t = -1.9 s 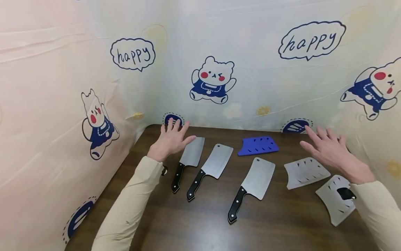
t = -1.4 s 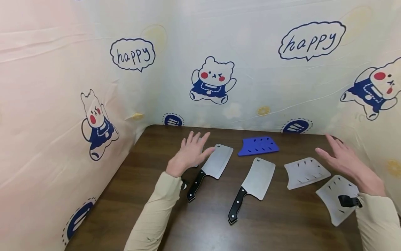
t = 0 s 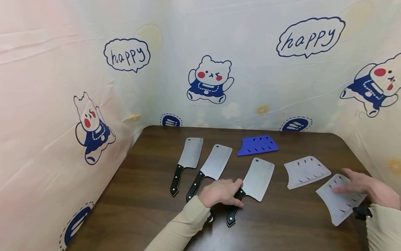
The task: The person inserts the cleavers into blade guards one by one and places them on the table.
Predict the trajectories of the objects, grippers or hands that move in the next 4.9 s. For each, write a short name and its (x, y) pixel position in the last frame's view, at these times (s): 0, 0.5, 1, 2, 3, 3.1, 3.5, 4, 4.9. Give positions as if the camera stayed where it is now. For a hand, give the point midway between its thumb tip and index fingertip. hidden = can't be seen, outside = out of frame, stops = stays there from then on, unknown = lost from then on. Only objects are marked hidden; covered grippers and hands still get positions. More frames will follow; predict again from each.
steel cleaver with black handle: (253, 187) (250, 186) (246, 186) (236, 166) (230, 145) (231, 144) (233, 141) (233, 141) (244, 156)
translucent white blade guard: hidden hidden hidden (320, 179) (312, 141) (311, 140) (312, 138) (304, 140) (318, 142)
left hand: (235, 198) (224, 191) (218, 189) (209, 169) (197, 154) (198, 153) (200, 152) (201, 152) (211, 164)

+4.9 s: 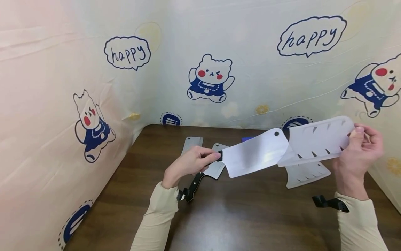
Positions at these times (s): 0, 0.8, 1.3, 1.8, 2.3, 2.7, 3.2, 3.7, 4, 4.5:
steel cleaver with black handle: (244, 155) (249, 158) (252, 156) (251, 158) (253, 168) (252, 186) (254, 204) (257, 211) stops
translucent white blade guard: (318, 142) (292, 148) (267, 154) (265, 156) (264, 168) (263, 186) (266, 205) (269, 213) stops
left hand: (211, 162) (214, 163) (219, 162) (219, 164) (221, 172) (220, 189) (220, 205) (222, 204) (216, 192) (203, 173)
right hand: (351, 124) (316, 126) (288, 133) (277, 139) (274, 157) (271, 173) (273, 192) (275, 193) (279, 182) (286, 165)

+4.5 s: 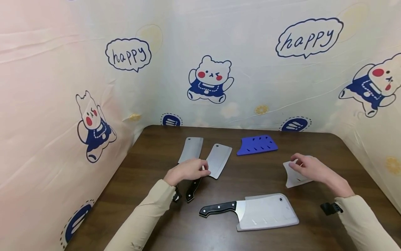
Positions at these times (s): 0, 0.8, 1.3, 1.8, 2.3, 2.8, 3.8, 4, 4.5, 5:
steel cleaver with black handle: (212, 167) (214, 169) (211, 168) (208, 164) (206, 152) (216, 148) (220, 136) (221, 137) (220, 139) (221, 141)
translucent white blade guard: (301, 174) (305, 172) (304, 172) (303, 173) (297, 168) (284, 159) (281, 144) (281, 142) (287, 145) (295, 144)
left hand: (203, 173) (193, 177) (190, 178) (190, 173) (190, 161) (201, 157) (204, 148) (203, 150) (200, 154) (198, 154)
right hand: (285, 165) (294, 163) (298, 171) (301, 171) (299, 166) (293, 161) (290, 136) (295, 132) (304, 129) (319, 125)

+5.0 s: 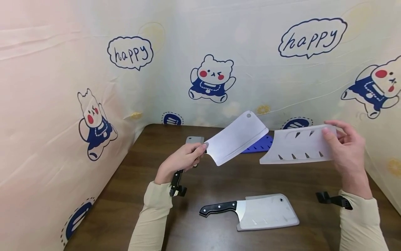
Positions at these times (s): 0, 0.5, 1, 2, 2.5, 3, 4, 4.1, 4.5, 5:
steel cleaver with black handle: (228, 142) (230, 142) (230, 141) (240, 152) (245, 171) (248, 170) (252, 166) (253, 165) (249, 167) (246, 176)
translucent white blade guard: (300, 145) (296, 145) (296, 143) (306, 145) (303, 157) (288, 159) (265, 164) (265, 163) (260, 166) (256, 176)
left hand: (199, 154) (201, 155) (201, 154) (209, 165) (210, 174) (214, 170) (218, 174) (216, 173) (211, 173) (210, 178)
right hand: (321, 126) (315, 126) (317, 125) (329, 124) (321, 128) (299, 131) (271, 144) (271, 144) (264, 151) (259, 162)

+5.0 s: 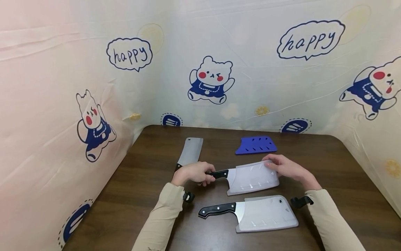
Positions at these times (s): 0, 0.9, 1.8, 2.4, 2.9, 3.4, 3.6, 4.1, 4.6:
steel cleaver with black handle: (188, 158) (188, 158) (188, 160) (189, 165) (190, 165) (191, 161) (193, 159) (203, 152) (213, 144)
blue blade guard: (256, 145) (256, 145) (257, 145) (257, 153) (259, 154) (265, 152) (264, 152) (264, 149) (273, 144)
left hand: (209, 179) (196, 172) (172, 174) (164, 176) (164, 175) (166, 167) (168, 164) (181, 156) (190, 149)
right hand: (258, 163) (257, 159) (259, 153) (259, 152) (262, 154) (269, 153) (269, 152) (269, 146) (283, 132)

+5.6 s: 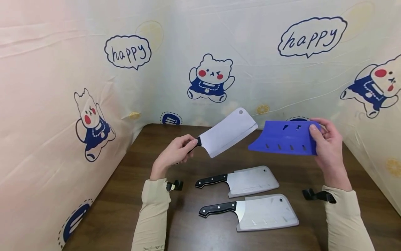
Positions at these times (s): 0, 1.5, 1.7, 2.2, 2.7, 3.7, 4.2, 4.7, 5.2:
steel cleaver with black handle: (219, 137) (220, 137) (221, 137) (227, 143) (228, 161) (226, 160) (234, 165) stops
blue blade guard: (286, 137) (281, 138) (282, 139) (292, 142) (291, 151) (288, 150) (295, 151) (286, 153) (283, 154)
left hand: (191, 145) (192, 144) (192, 145) (198, 150) (199, 161) (197, 161) (203, 166) stops
right hand: (306, 123) (300, 124) (301, 124) (310, 123) (305, 125) (303, 125) (308, 124) (299, 126) (295, 128)

